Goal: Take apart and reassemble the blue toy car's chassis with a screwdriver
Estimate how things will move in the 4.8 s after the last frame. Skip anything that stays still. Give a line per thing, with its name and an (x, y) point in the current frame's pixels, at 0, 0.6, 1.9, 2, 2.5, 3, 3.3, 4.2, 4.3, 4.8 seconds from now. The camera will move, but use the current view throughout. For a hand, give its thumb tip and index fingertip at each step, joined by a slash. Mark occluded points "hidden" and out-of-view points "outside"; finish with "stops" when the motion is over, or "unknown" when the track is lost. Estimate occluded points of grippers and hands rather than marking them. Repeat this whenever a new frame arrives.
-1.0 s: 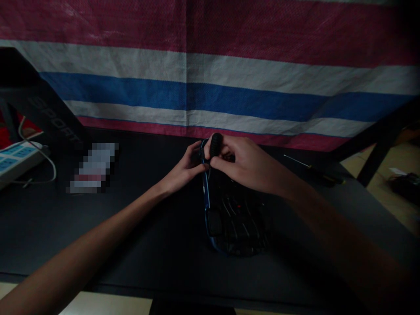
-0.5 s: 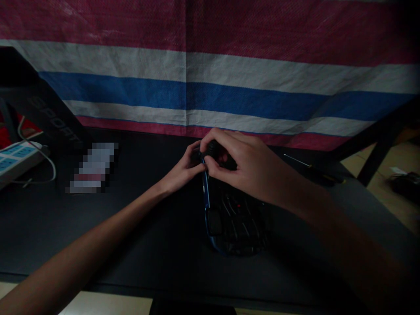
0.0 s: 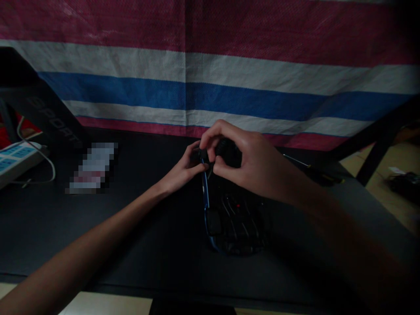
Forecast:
black screwdriver: (218, 157) (210, 166) (212, 165) (213, 164) (209, 152) (206, 152) (206, 150) (210, 155) (210, 158) (210, 148)
right hand: (218, 161)/(203, 153) (205, 145)/(194, 144) (214, 140)/(203, 146) (213, 143)/(205, 146) (207, 163)/(200, 144) (211, 153)/(193, 141) (205, 157)/(192, 145) (201, 155)/(195, 157) (200, 153)/(193, 158) (210, 152)/(206, 140)

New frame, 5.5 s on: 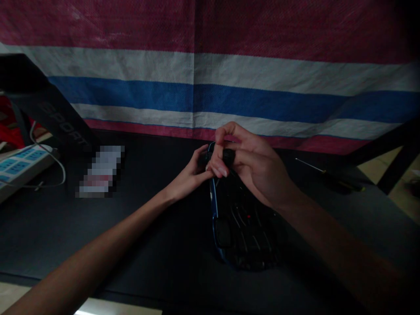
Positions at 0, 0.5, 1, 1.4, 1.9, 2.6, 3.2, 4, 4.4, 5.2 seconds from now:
black screwdriver: (227, 160) (225, 134) (264, 128) (293, 176) hidden hidden (287, 193) hidden hidden hidden
black toy car chassis: (241, 214) (241, 214) (241, 214) (241, 214) (241, 214) (240, 203) (243, 205) (252, 189) (275, 191) (272, 196)
blue toy car body shell: (215, 213) (213, 206) (211, 205) (212, 200) (212, 197) (214, 202) (214, 204) (219, 201) (223, 193) (222, 189)
left hand: (220, 172)/(214, 147) (219, 171)/(212, 142) (217, 171)/(210, 145) (216, 170)/(211, 147) (218, 168)/(212, 145) (218, 169)/(214, 149) (218, 166)/(214, 149) (217, 167)/(211, 150) (208, 160)/(204, 145) (204, 161)/(202, 146)
right hand: (224, 160)/(220, 144) (212, 132)/(207, 130) (252, 99)/(240, 117) (285, 149)/(274, 161) (261, 175)/(253, 173) (206, 154)/(219, 133) (211, 150)/(220, 140) (247, 164)/(244, 140) (291, 168)/(279, 164) (281, 178)/(274, 172)

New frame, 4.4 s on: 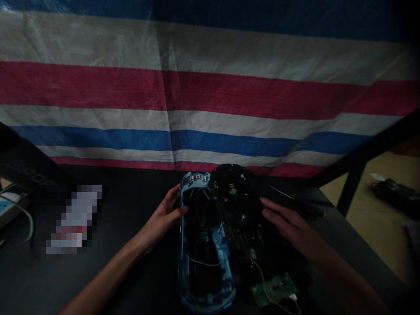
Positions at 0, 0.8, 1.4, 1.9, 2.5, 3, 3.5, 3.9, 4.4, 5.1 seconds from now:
right hand: (263, 209)/(255, 201) (259, 213)/(253, 205) stops

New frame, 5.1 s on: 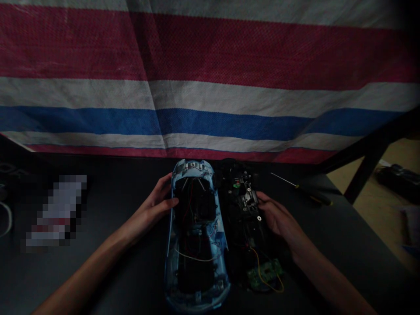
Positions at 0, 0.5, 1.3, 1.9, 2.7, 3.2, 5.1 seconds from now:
black toy car chassis: (248, 225) (249, 225) (249, 225) (249, 226) (249, 225) (249, 224) (281, 217)
left hand: (177, 198)/(176, 175) (177, 198)/(176, 175) (169, 187)/(165, 166) (131, 174)/(110, 152) (173, 199)/(171, 173) stops
right hand: (256, 204)/(249, 195) (256, 205)/(249, 195) (256, 204)/(249, 194) (256, 204)/(249, 195) (255, 204)/(247, 196) (255, 204)/(248, 195) (288, 213)/(268, 199)

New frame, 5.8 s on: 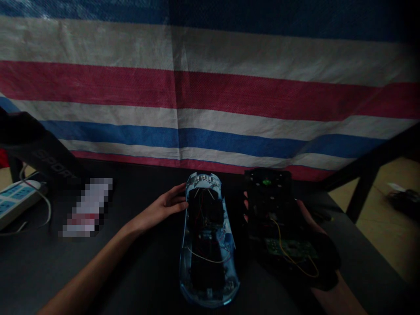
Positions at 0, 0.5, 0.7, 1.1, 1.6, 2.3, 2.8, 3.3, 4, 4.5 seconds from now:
black toy car chassis: (282, 226) (242, 225) (221, 232) (214, 241) (213, 237) stops
blue toy car body shell: (207, 238) (208, 237) (198, 235) (193, 239) (191, 235) (185, 234) stops
right hand: (298, 199)/(258, 196) (238, 179)/(237, 164) (211, 196)/(221, 165) (193, 215)/(198, 181) (230, 198)/(227, 182) (247, 223)/(243, 223) (246, 226)/(242, 225) (241, 225)/(240, 226) (234, 225)/(234, 228) (233, 225)/(236, 230)

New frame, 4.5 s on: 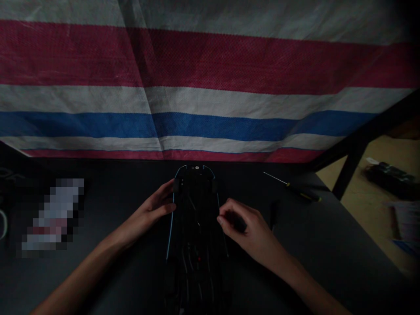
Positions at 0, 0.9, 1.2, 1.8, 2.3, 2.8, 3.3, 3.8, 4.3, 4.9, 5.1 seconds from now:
black screwdriver: (272, 216) (272, 216) (272, 216) (249, 211) (248, 214) (237, 225) (228, 219) (225, 212) (230, 207) stops
right hand: (219, 220)/(222, 224) (216, 217)/(222, 220) (248, 195)/(245, 195) (258, 196)/(255, 192) (258, 210)/(257, 202) (260, 225)/(241, 222) (241, 217)/(230, 216) (230, 203)/(220, 200) (229, 205)/(224, 206) (231, 202)/(224, 198) (230, 201)/(220, 198)

